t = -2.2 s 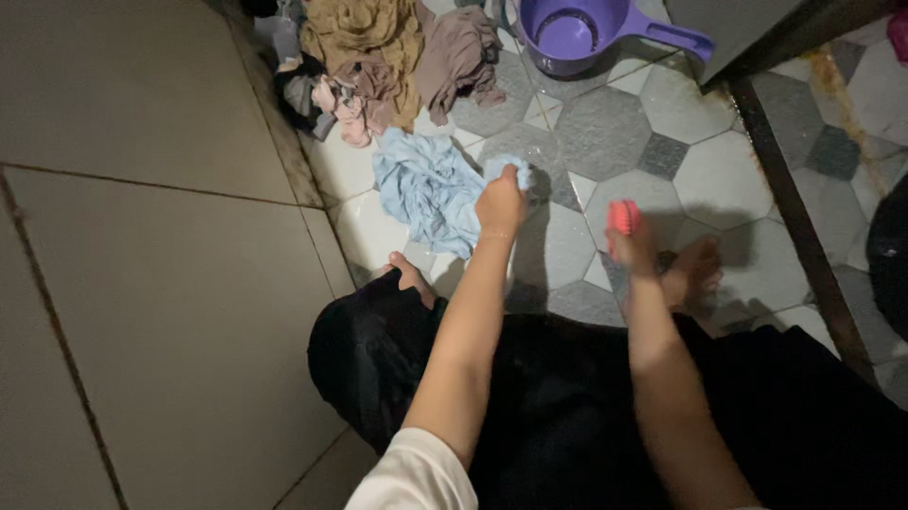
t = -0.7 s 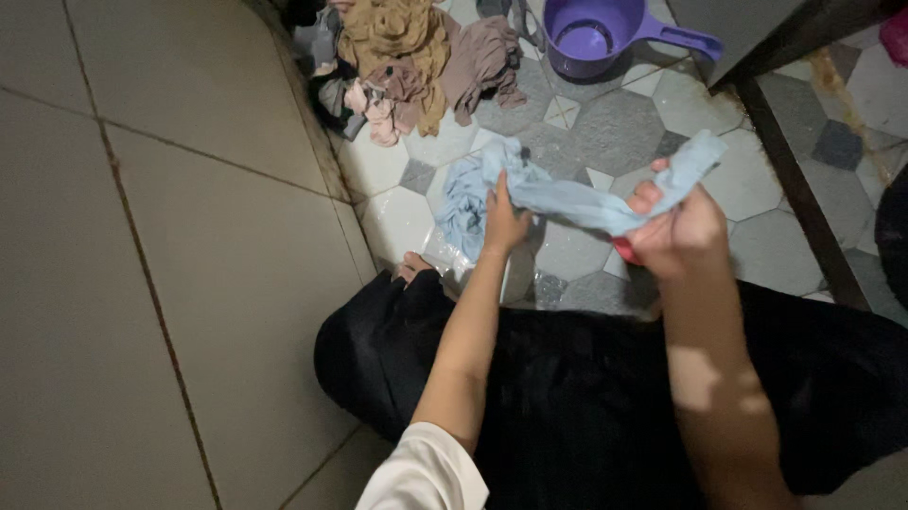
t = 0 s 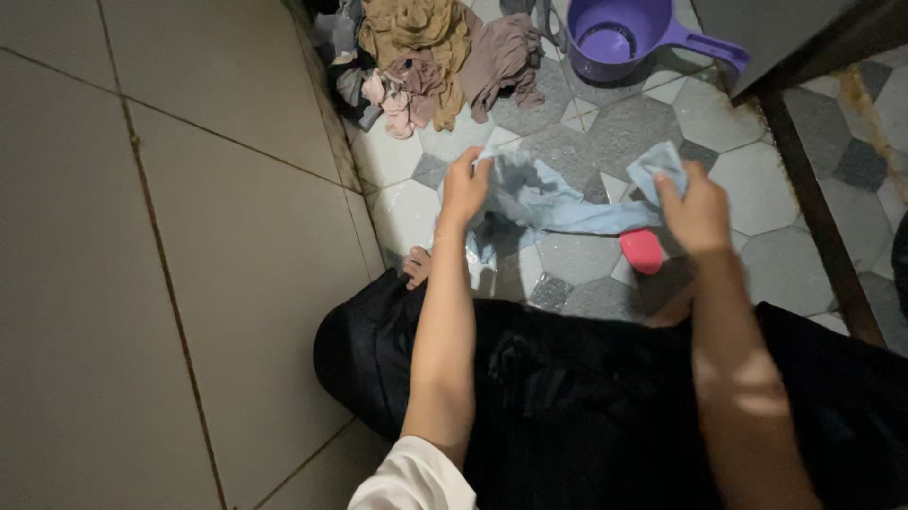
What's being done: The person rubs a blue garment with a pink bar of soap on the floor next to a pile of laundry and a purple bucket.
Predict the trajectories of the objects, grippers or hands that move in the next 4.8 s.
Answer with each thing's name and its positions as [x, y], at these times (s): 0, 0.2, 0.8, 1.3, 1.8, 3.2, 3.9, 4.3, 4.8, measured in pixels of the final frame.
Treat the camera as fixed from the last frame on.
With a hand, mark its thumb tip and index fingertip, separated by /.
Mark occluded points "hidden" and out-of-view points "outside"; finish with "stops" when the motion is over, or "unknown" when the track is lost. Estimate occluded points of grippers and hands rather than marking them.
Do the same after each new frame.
light blue shirt: [532, 201] [520, 198] [514, 192] [531, 201] [537, 195] [502, 198] [495, 202] [492, 205] [488, 205]
left hand: [487, 162]/[487, 159] [460, 146]/[453, 143] [522, 223]/[532, 209] [521, 206]/[521, 202] [529, 174]/[520, 158] [588, 171]/[593, 155] [613, 176]/[602, 166] [591, 150]/[577, 159] [581, 164]/[582, 179]
right hand: [658, 178]/[679, 167] [654, 173]/[667, 162] [627, 192]/[674, 133] [687, 176]/[702, 169] [655, 182]/[665, 158] [695, 169]/[695, 166] [620, 185]/[630, 172] [605, 197]/[615, 181] [584, 209]/[600, 182]

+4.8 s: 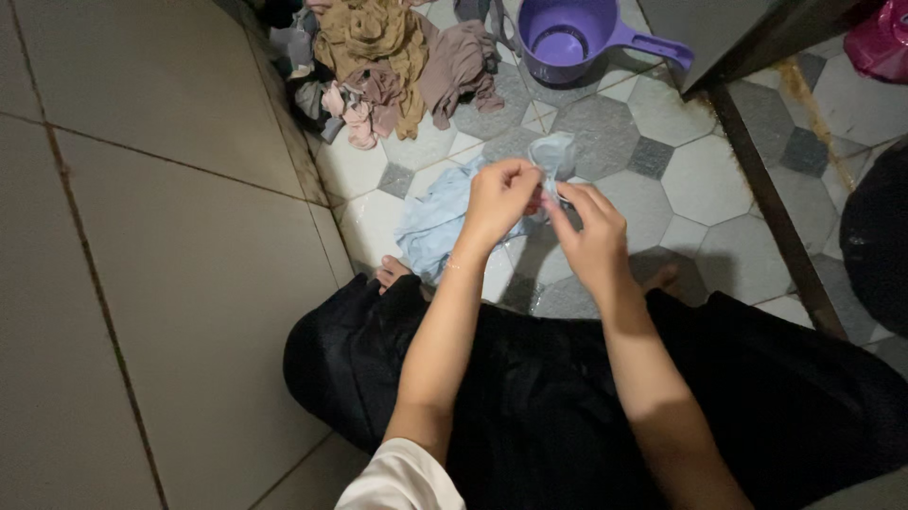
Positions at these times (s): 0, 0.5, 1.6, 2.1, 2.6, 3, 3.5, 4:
light blue shirt: [448, 213] [438, 218] [472, 197] [489, 195] [522, 197] [518, 180] [511, 200] [510, 208]
left hand: [537, 169]/[540, 182] [502, 190]/[497, 157] [522, 222]/[516, 198] [530, 226]/[533, 210] [519, 208]/[518, 194] [520, 211]/[500, 193] [493, 205]/[481, 182] [504, 208]/[502, 203]
right hand: [541, 212]/[555, 185] [541, 231]/[529, 218] [589, 197]/[586, 197] [558, 206]/[556, 221] [582, 163]/[577, 152] [593, 150]/[589, 138] [598, 151]/[589, 149] [593, 179]/[595, 167]

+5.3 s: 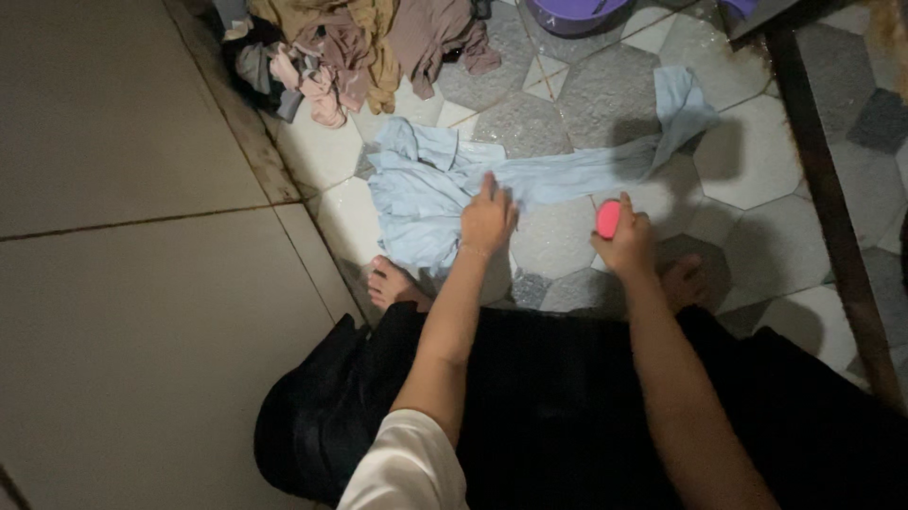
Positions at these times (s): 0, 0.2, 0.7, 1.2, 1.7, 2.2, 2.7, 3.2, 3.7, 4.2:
light blue shirt: [475, 178] [464, 183] [518, 187] [516, 172] [487, 181] [528, 174] [527, 178] [527, 175] [571, 167] [572, 162]
pink oval soap bar: [610, 220] [575, 231] [569, 253] stops
left hand: [521, 207]/[508, 195] [500, 188]/[488, 164] [519, 175]/[516, 160] [510, 134]/[517, 123] [543, 181]/[532, 151] [531, 211]/[525, 151] [623, 152]/[624, 133] [599, 128]/[594, 126] [733, 138]/[743, 114] [765, 161]/[785, 130]
right hand: [595, 240]/[622, 190] [573, 229]/[595, 197] [564, 194]/[570, 172] [533, 193]/[582, 156] [543, 204]/[565, 153] [693, 198]/[702, 162] [669, 142]/[689, 118] [725, 188]/[720, 192] [731, 174]/[722, 151] [746, 149]/[750, 135]

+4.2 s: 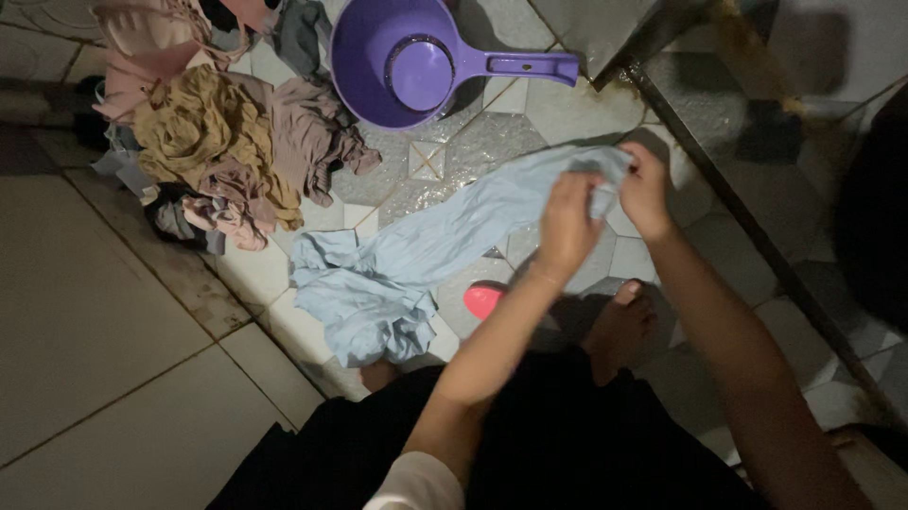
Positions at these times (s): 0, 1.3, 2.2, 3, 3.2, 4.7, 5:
light blue shirt: [433, 238] [455, 238] [420, 245] [395, 265] [403, 258] [405, 260] [414, 257]
pink oval soap bar: [485, 300] [485, 300] [485, 300] [488, 277] [472, 291] [463, 205] [373, 263]
left hand: [596, 209]/[599, 179] [538, 249]/[539, 213] [480, 208]/[467, 191] [350, 300]/[345, 280] [384, 287]/[385, 271] [414, 314]/[357, 274] [415, 314]/[364, 271]
right hand: [615, 165]/[616, 150] [646, 172]/[645, 156] [514, 237]/[516, 212] [483, 306]/[463, 272] [454, 309]/[463, 265] [431, 228]/[436, 196] [352, 279]/[342, 250]

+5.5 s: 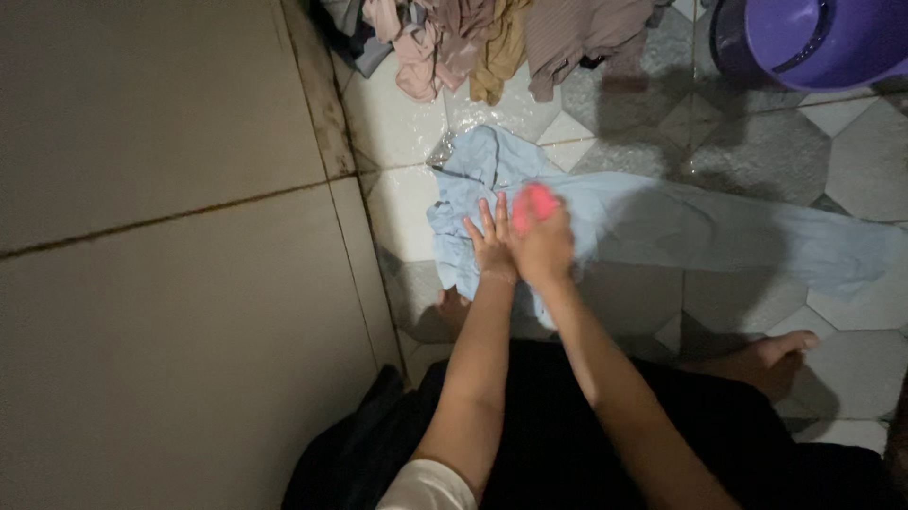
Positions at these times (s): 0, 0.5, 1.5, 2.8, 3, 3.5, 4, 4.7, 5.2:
light blue shirt: [585, 220] [576, 217] [581, 212] [583, 216] [571, 209] [590, 213] [591, 215] [612, 215] [633, 210]
pink oval soap bar: [535, 207] [666, 206] [708, 212] [706, 218] [616, 221] [692, 219] [715, 208] [577, 182] [579, 192]
left hand: [539, 256]/[512, 186] [549, 280]/[515, 200] [571, 245]/[522, 204] [569, 281]/[516, 204] [567, 276]/[517, 205] [572, 283]/[518, 208] [577, 285]/[522, 209] [574, 283]/[520, 209] [568, 267]/[520, 197]
right hand: [525, 220]/[545, 184] [652, 208]/[690, 183] [663, 216]/[701, 193] [677, 217]/[708, 194] [589, 223]/[612, 196] [645, 222]/[668, 200] [642, 212]/[673, 175] [559, 187]/[573, 165] [554, 219]/[599, 182]

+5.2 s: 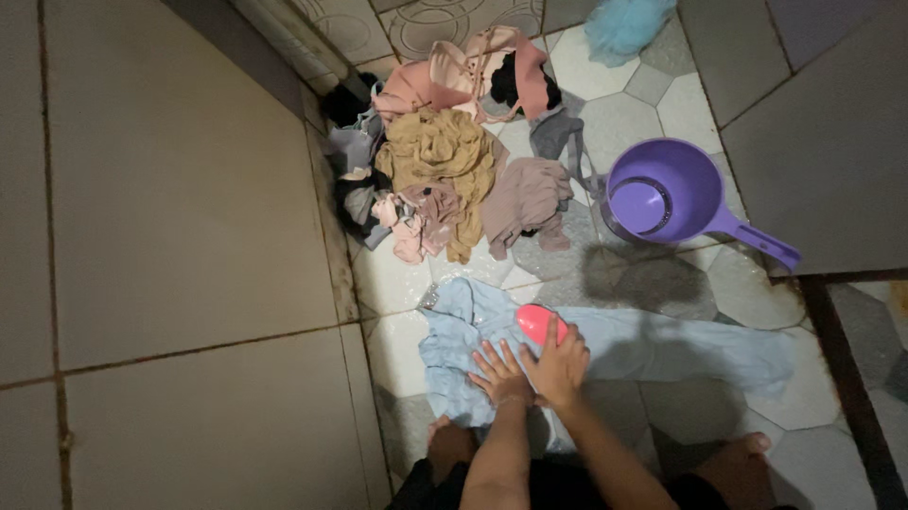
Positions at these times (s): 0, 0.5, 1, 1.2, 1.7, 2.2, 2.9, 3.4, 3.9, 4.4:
light blue shirt: [589, 340] [537, 346] [566, 346] [551, 347] [542, 346] [570, 350] [546, 338] [546, 340] [560, 343] [524, 342]
pink oval soap bar: [541, 324] [558, 333] [517, 338] [627, 324] [563, 318] [518, 347] [558, 370] [557, 376] [535, 362] [544, 348]
left hand: [546, 396]/[496, 335] [554, 407]/[498, 341] [536, 383]/[494, 328] [559, 412]/[500, 346] [554, 410]/[498, 346] [529, 377]/[496, 337] [547, 404]/[494, 345] [546, 410]/[493, 347] [533, 389]/[492, 334] [539, 390]/[492, 331]
right hand: [525, 349]/[554, 316] [538, 353]/[545, 319] [513, 353]/[521, 323] [590, 333]/[613, 306] [543, 338]/[553, 304] [510, 365]/[520, 330] [559, 382]/[570, 351] [554, 384]/[570, 353] [520, 380]/[535, 343] [531, 359]/[543, 327]

